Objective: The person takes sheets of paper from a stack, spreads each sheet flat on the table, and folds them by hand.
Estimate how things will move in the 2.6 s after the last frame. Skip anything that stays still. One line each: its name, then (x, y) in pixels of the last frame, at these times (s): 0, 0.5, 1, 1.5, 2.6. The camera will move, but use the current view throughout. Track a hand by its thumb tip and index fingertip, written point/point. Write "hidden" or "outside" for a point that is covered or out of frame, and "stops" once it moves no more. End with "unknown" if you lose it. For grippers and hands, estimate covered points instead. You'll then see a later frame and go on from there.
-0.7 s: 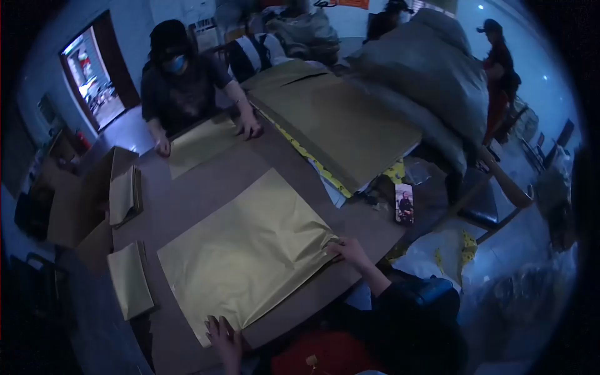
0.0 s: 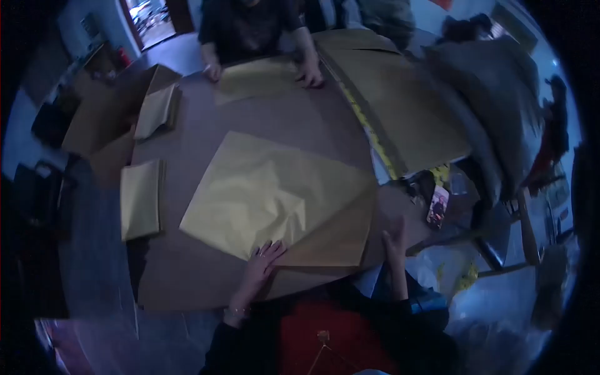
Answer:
gold paper sheet: (279, 204) (262, 223) (298, 238) (281, 213) (281, 211)
left hand: (273, 264)/(281, 246) (241, 280)/(251, 272) (256, 289)/(261, 269) (254, 272)/(249, 273) (249, 268)/(243, 279)
right hand: (383, 233)/(401, 215) (364, 227)/(368, 201) (377, 236)/(374, 231) (342, 189)/(347, 182) (340, 188)/(341, 181)

